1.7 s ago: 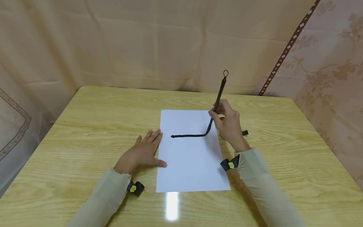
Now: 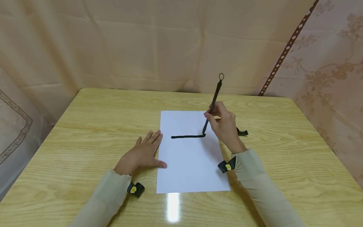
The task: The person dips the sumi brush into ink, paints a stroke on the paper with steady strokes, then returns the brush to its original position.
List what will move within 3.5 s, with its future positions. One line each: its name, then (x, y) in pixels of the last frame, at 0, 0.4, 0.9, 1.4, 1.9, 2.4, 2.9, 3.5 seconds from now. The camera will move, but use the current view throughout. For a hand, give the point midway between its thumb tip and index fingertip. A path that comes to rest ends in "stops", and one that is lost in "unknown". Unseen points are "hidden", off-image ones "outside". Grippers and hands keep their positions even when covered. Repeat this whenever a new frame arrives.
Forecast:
black sumi brush with hanging loop: (213, 107) (213, 107) (212, 106) (213, 105) (216, 105) (218, 106) (223, 105) hidden
right hand: (207, 111) (207, 112) (206, 112) (207, 110) (210, 110) (212, 110) (218, 108) unknown

